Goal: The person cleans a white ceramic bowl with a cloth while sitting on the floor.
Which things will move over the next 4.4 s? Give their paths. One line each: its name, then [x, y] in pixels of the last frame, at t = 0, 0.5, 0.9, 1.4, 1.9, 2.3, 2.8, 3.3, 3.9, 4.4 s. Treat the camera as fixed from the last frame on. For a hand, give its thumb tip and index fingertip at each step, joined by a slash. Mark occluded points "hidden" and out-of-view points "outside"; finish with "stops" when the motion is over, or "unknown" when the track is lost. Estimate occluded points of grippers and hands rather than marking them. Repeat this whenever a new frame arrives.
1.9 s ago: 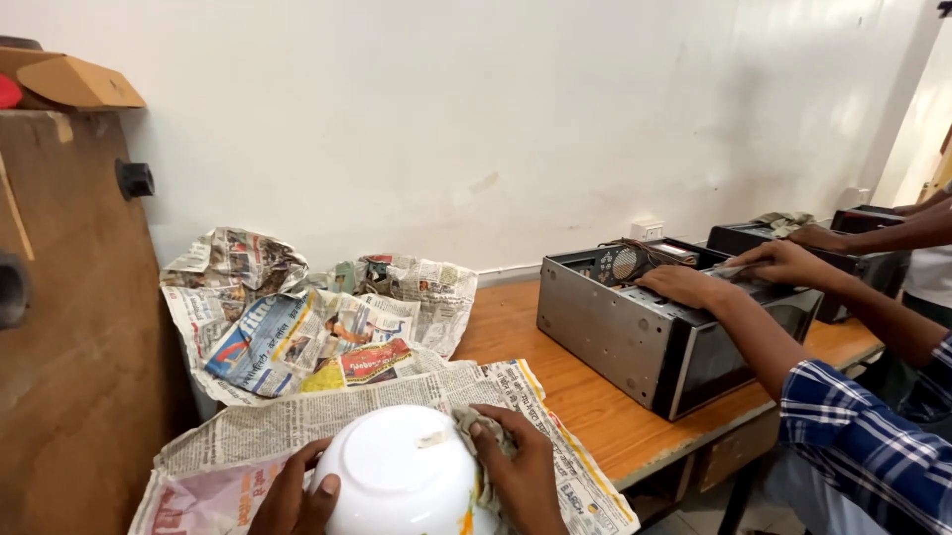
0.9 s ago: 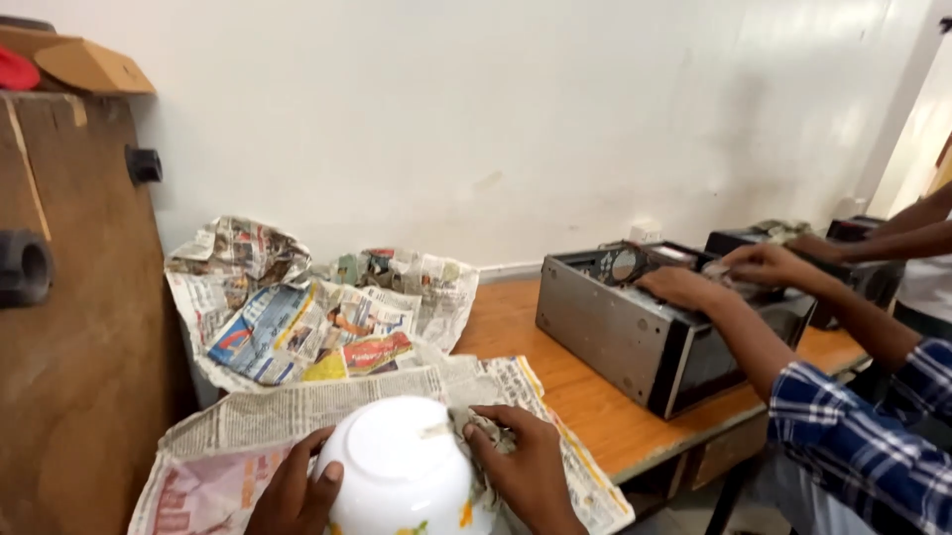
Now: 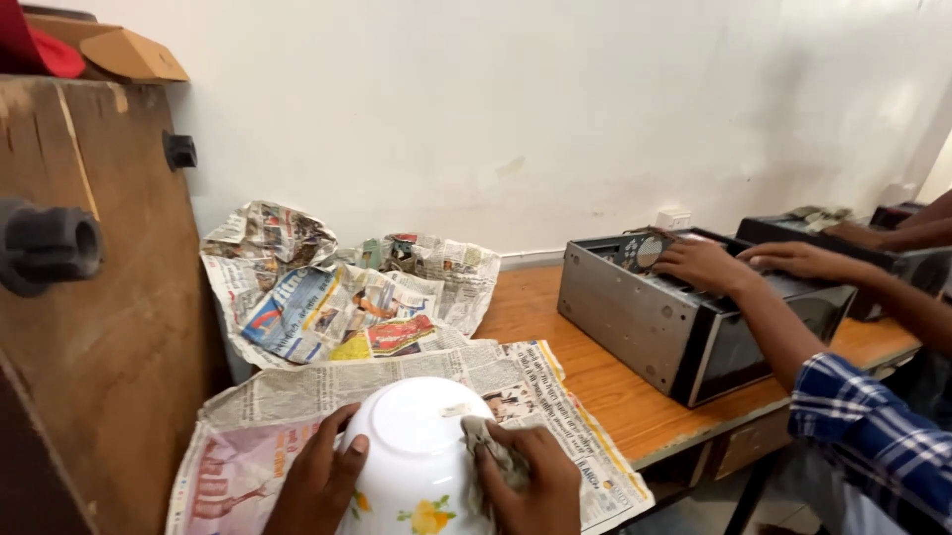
grey-green cleaning cloth: [488, 453] [474, 476] [458, 493] [458, 487] [475, 499] [465, 483] [465, 494] [498, 454] [500, 439] [506, 421]
right hand: [483, 468]/[496, 445] [468, 498]/[476, 465] [459, 504]/[464, 465] [462, 490]/[468, 447] [482, 506]/[483, 467] [473, 490]/[469, 452] [476, 504]/[471, 471] [499, 442]/[501, 419] [499, 420]/[500, 409] [504, 412]/[506, 405]

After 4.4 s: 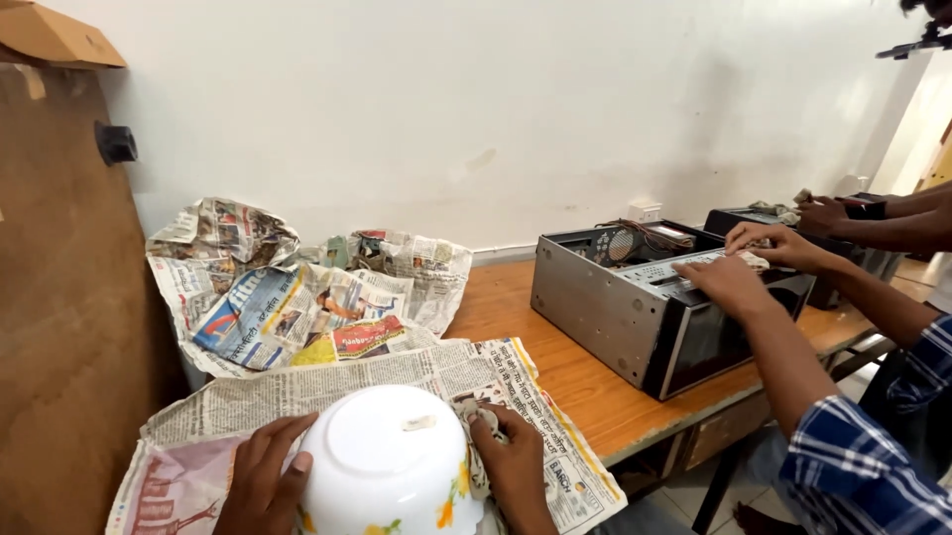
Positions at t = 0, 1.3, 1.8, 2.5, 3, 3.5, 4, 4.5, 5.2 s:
white ceramic bowl with yellow flowers: [387, 467] [381, 480] [381, 485] [382, 483] [380, 482] [372, 473] [370, 454] [372, 437] [367, 461]
grey-green cleaning cloth: [476, 428] [475, 437] [473, 440] [471, 435] [461, 429] [457, 447] [441, 426] [449, 425] [420, 436]
left hand: [308, 456]/[307, 416] [309, 452]/[304, 416] [309, 453]/[303, 421] [309, 457]/[304, 421] [311, 457]/[306, 421] [295, 445]/[297, 417] [293, 427]/[306, 406] [327, 423]/[297, 407] [330, 441]/[292, 410]
right hand: [473, 419]/[476, 410] [470, 424]/[467, 413] [467, 426]/[463, 416] [468, 421]/[465, 410] [457, 421]/[456, 407] [458, 433]/[460, 417] [440, 412]/[441, 400] [443, 416]/[447, 404] [415, 423]/[417, 405]

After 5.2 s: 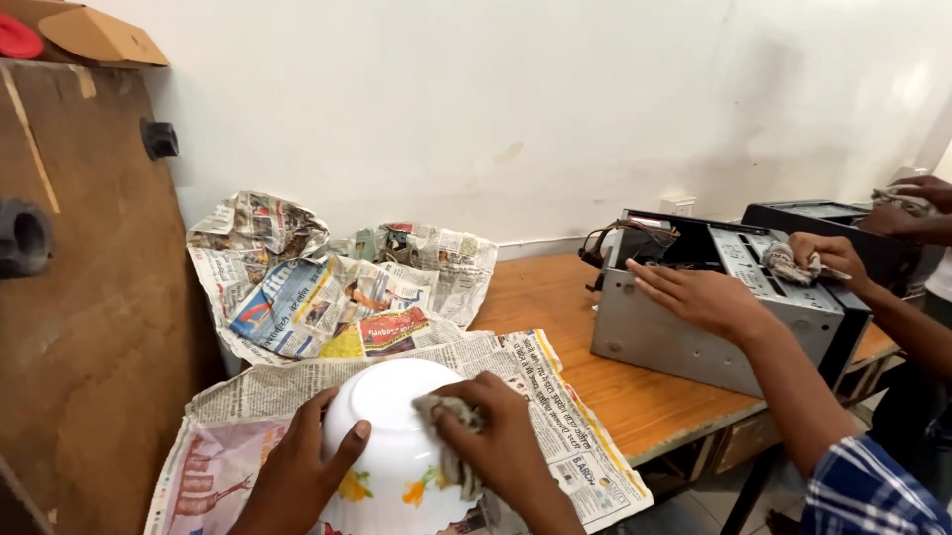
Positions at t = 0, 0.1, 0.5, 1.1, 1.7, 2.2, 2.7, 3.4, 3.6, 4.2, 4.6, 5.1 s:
grey-green cleaning cloth: [451, 424] [449, 416] [444, 411] [490, 410] [484, 409] [481, 444] [471, 441] [455, 437] [466, 440] [463, 454] [475, 416] [478, 406]
left hand: [365, 425]/[330, 393] [365, 424]/[332, 394] [356, 423]/[330, 385] [352, 426]/[330, 390] [349, 424]/[325, 392] [345, 425]/[324, 394] [345, 425]/[323, 396] [339, 420]/[317, 399] [343, 420]/[319, 399] [332, 423]/[317, 400] [326, 423]/[319, 399] [332, 415]/[322, 389]
right hand: [446, 410]/[448, 393] [440, 411]/[442, 392] [438, 407]/[438, 386] [480, 391]/[488, 403] [477, 386]/[478, 389] [480, 426]/[485, 412] unknown

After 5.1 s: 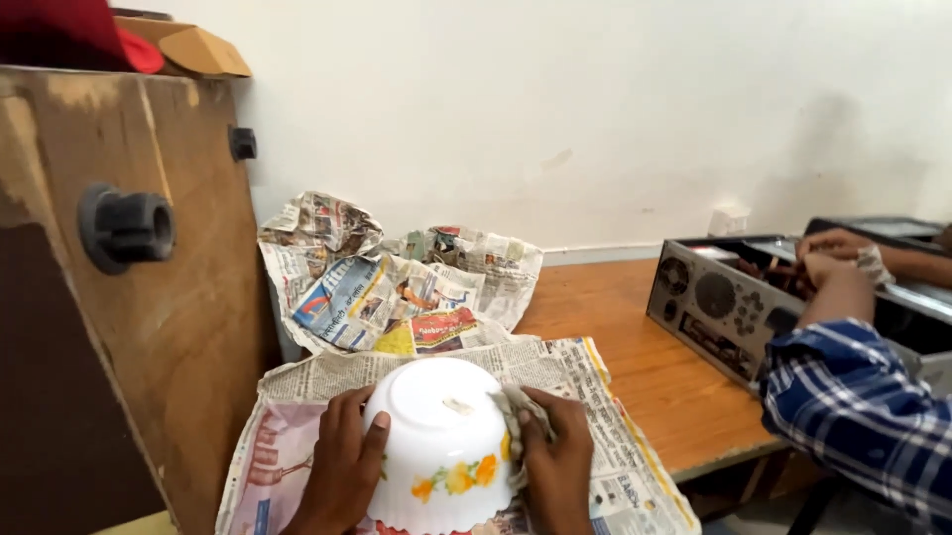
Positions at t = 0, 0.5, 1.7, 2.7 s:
grey-green cleaning cloth: [521, 419] [495, 442] [496, 444] [516, 424]
left hand: [379, 416]/[370, 390] [377, 420]/[368, 389] [382, 419]/[377, 390] [395, 431]/[377, 391]
right hand: [526, 421]/[530, 399] [498, 470]/[492, 434] [515, 454]/[508, 436] [521, 421]/[524, 410]

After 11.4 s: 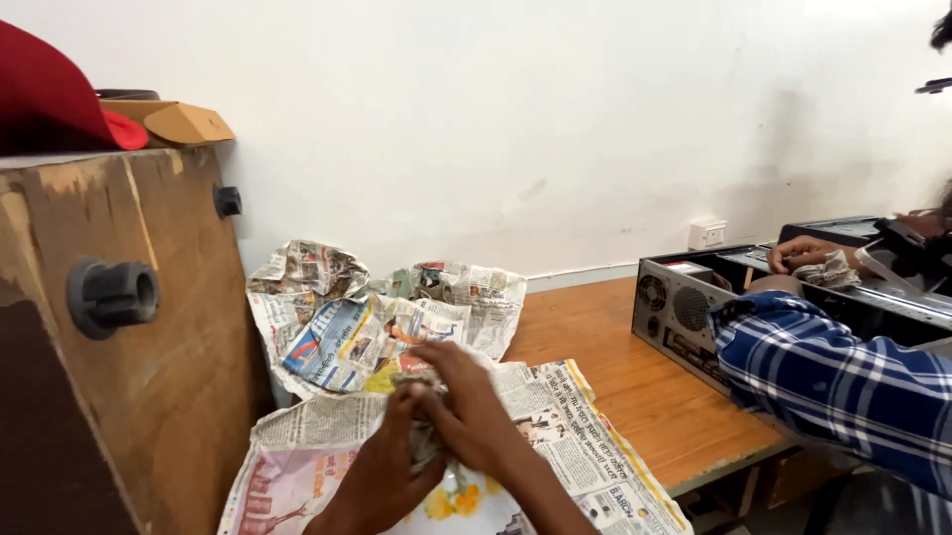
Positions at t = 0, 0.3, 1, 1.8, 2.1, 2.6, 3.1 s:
white ceramic bowl with yellow flowers: [451, 498] [429, 484] [425, 466] [432, 467] [438, 465] [441, 464] [446, 466]
grey-green cleaning cloth: [422, 409] [413, 385] [421, 371] [427, 368] [452, 376] [502, 417] [478, 387]
left hand: [447, 452]/[428, 387] [410, 425]/[379, 381] [382, 416]/[381, 397] [385, 427]/[385, 409] [386, 431]/[388, 410] [390, 431]/[395, 411] [389, 429]/[396, 408]
right hand: [423, 390]/[421, 360] [392, 437]/[400, 396] [407, 373]/[429, 375] [416, 373]/[435, 384] [448, 370]/[469, 382] [499, 414]/[501, 425] [482, 384]/[477, 386]

